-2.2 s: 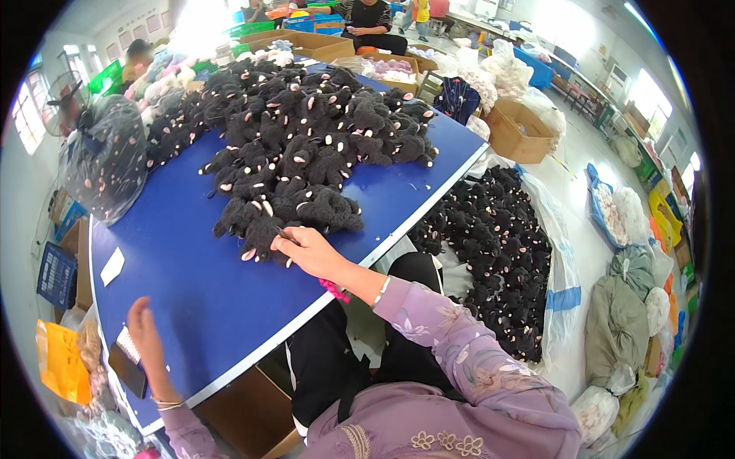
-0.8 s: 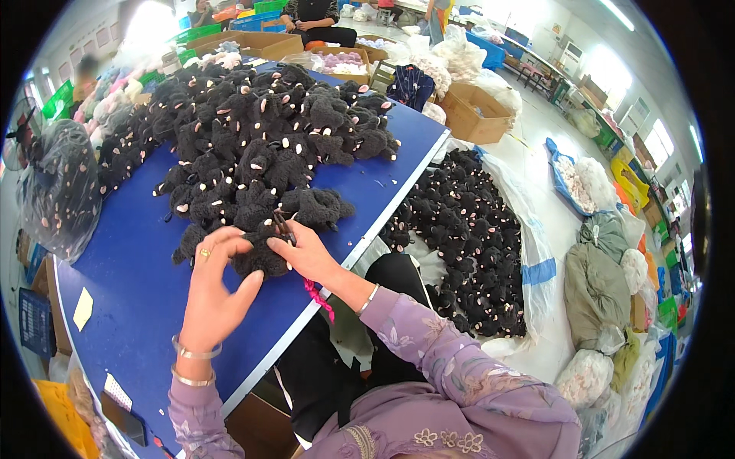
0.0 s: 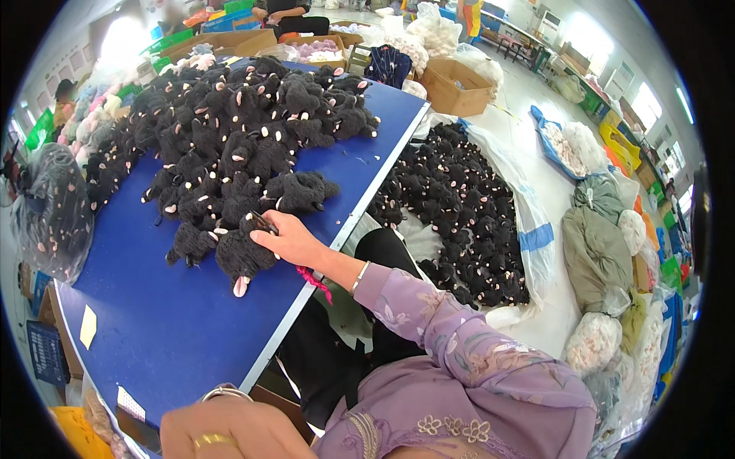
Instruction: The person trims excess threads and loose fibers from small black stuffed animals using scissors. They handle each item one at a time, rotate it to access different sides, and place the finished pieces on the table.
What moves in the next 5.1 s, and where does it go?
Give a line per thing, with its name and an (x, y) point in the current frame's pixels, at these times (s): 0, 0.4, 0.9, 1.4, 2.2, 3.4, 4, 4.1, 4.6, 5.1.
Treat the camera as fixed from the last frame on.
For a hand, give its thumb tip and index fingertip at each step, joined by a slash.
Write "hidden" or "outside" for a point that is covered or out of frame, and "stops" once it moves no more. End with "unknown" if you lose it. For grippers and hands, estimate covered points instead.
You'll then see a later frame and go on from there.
thread snips with pink cord: (264, 224) (264, 223) (264, 221) (242, 242) (277, 228) (273, 250) (274, 267) (271, 269) (289, 238) (273, 215)
black plush lamb: (243, 252) (244, 254) (237, 252) (213, 265) (238, 262) (238, 268) (227, 267) (226, 268) (223, 269) (248, 267)
left hand: outside outside (225, 269)/(207, 251) (205, 271)/(203, 258) (224, 265)/(225, 253) (230, 275)/(227, 255) (219, 268)/(218, 252) (219, 267)/(218, 252) (204, 266)/(202, 253) (228, 269)/(225, 247)
right hand: (255, 235)/(258, 228) (255, 235)/(258, 230) (252, 233)/(253, 231) (231, 260)/(233, 257) (259, 246)/(256, 234) (257, 264)/(264, 258) (259, 280)/(250, 267) (256, 283)/(250, 272) (268, 256)/(276, 253) (255, 235)/(256, 231)

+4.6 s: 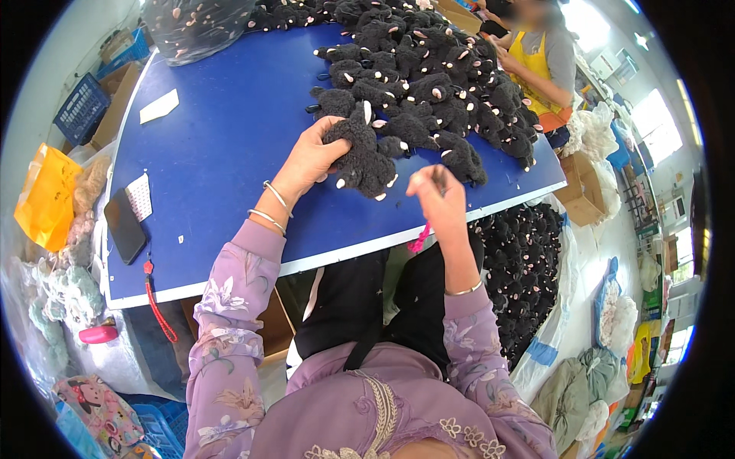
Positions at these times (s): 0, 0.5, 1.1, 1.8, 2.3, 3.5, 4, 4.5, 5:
thread snips with pink cord: (440, 182) (441, 156) (445, 172) (499, 185) (475, 174) (449, 167) (456, 163) (456, 166) (431, 179)
black plush lamb: (362, 157) (386, 174) (384, 179) (556, 182) hidden hidden hidden hidden hidden
black plush lamb: (462, 158) (462, 158) (462, 158) (462, 158) (439, 166) (400, 171) (401, 169) (383, 150) (384, 149)
left hand: (350, 141)/(354, 131) (372, 161)/(379, 143) (384, 181)/(392, 171) (374, 154)/(383, 162) (397, 194)/(396, 148) (388, 193)/(392, 174) (387, 185)/(392, 177) (377, 164)/(381, 160) (377, 157)/(383, 174)
right hand: (412, 180)/(416, 184) (414, 157)/(415, 155) (420, 172)/(420, 174) (486, 173)/(500, 167) (461, 174)/(447, 177) (422, 177)/(420, 154) (444, 162)/(429, 150) (442, 158)/(433, 160) (415, 173)/(407, 181)

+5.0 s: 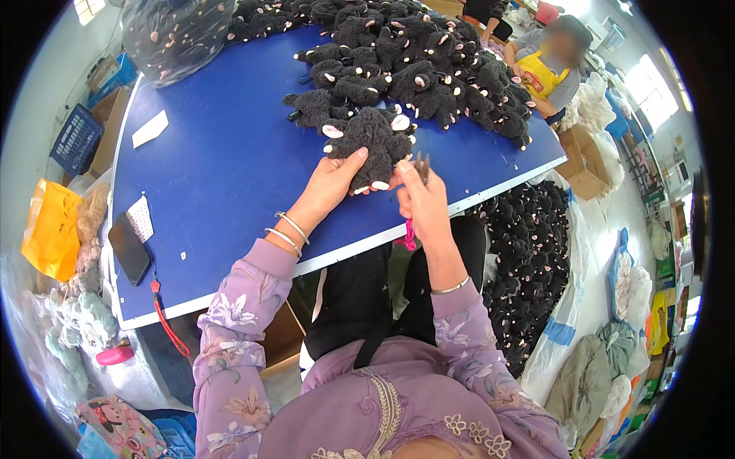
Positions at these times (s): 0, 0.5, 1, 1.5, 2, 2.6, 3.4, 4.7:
thread snips with pink cord: (421, 169) (422, 157) (445, 154) (437, 154) (437, 154) (419, 148) (421, 160) (423, 174)
black plush lamb: (371, 145) (377, 153) (399, 145) (392, 148) (391, 146) (359, 149) (358, 145) hidden
black plush lamb: (393, 121) (393, 121) (393, 121) (393, 121) (393, 121) (393, 121) (393, 121) (380, 157)
left hand: (364, 153)/(373, 169) (376, 164)/(378, 182) (390, 195)/(370, 191) (388, 189)/(362, 194) (380, 180)/(362, 195) (365, 154)/(364, 157) (368, 155)/(369, 158) (374, 160)/(369, 137)
right hand: (404, 165)/(398, 174) (403, 154)/(394, 155) (420, 142)/(416, 135) (408, 144)/(408, 136) (407, 146)/(408, 138) (398, 146)/(390, 150) (396, 164)/(400, 154) (389, 174)/(388, 176)

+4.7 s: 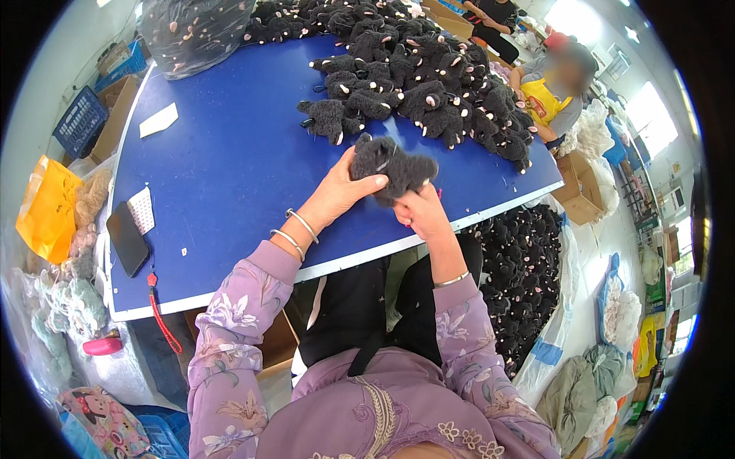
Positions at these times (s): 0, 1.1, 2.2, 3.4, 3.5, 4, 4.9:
thread snips with pink cord: (427, 190) (434, 180) (440, 167) (414, 196) (411, 194) (416, 195) (470, 163)
black plush lamb: (392, 171) (369, 181) (364, 173) (371, 179) (369, 179) (373, 182) (392, 202)
left hand: (383, 173)/(379, 151) (362, 154)/(371, 165) (357, 147)/(361, 158) (361, 153)/(362, 170) (360, 154)/(358, 172) (363, 158)/(359, 174) (394, 202)/(394, 191)
right hand: (395, 188)/(393, 190) (405, 169)/(412, 169) (427, 166)/(416, 181) (402, 182)/(407, 202) (400, 180)/(406, 203) (402, 180)/(408, 206) (441, 161)/(434, 169)

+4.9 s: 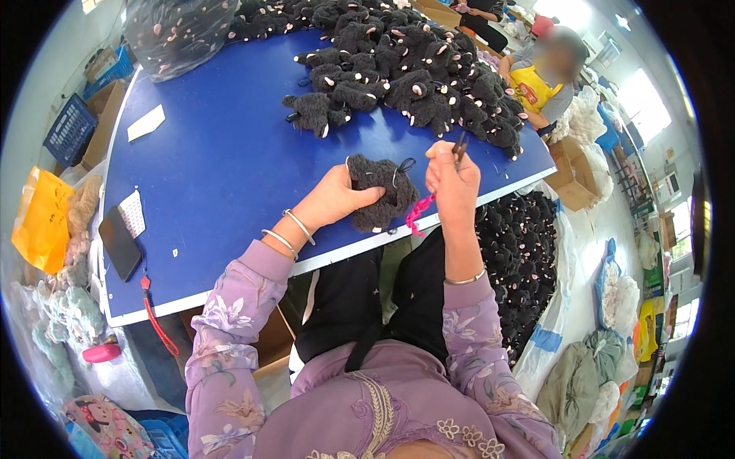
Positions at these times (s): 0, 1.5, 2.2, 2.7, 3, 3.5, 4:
thread snips with pink cord: (459, 150) (406, 154) (391, 179) (390, 177) (393, 178) (392, 174) (409, 166)
black plush lamb: (381, 193) (373, 190) (368, 178) (370, 177) (371, 177) (373, 179) (375, 188)
left hand: (383, 193)/(384, 182) (370, 165)/(374, 174) (361, 159)/(358, 166) (364, 162)/(357, 168) (364, 163)/(355, 171) (368, 167)/(351, 176) (366, 165)/(362, 173)
right hand: (430, 149)/(423, 158) (390, 159)/(392, 169) (390, 186)/(406, 196) (385, 189)/(399, 206) (392, 181)/(397, 199) (389, 173)/(395, 193) (400, 161)/(403, 159)

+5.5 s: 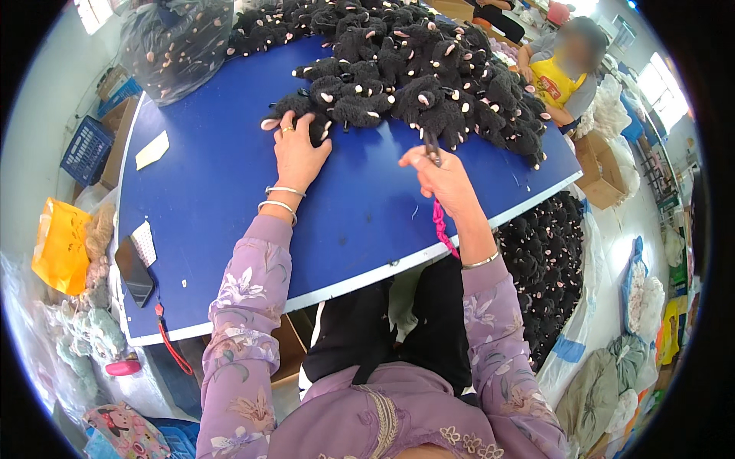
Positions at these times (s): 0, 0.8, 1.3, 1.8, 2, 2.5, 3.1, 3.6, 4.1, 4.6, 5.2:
thread snips with pink cord: (432, 148) (417, 150) (434, 151) (448, 146) (445, 152) (440, 149) (434, 145) (446, 149) (434, 158) (427, 165) (422, 165)
black plush lamb: (297, 115) (393, 149) (389, 156) (393, 151) (388, 155) (396, 162) (383, 153) (380, 150) (381, 139) (378, 143) (369, 138)
left hand: (323, 140)/(308, 114) (389, 197)/(383, 189) (379, 155)/(381, 145) (366, 142)/(378, 139) (364, 141)/(382, 144) (371, 140)/(392, 146) (348, 133)/(370, 134) (365, 141)/(376, 138) (382, 149)/(384, 141) (374, 150)/(379, 149) (369, 142)/(376, 143)
right hand: (415, 154)/(410, 169) (397, 162)/(395, 154) (410, 158)/(410, 156) (430, 143)/(423, 151) (424, 150)/(423, 162) (421, 150)/(420, 155) (430, 145)/(417, 158) (430, 146)/(423, 155) (406, 159)/(416, 156) (408, 168)/(413, 156) (398, 166)/(403, 163)

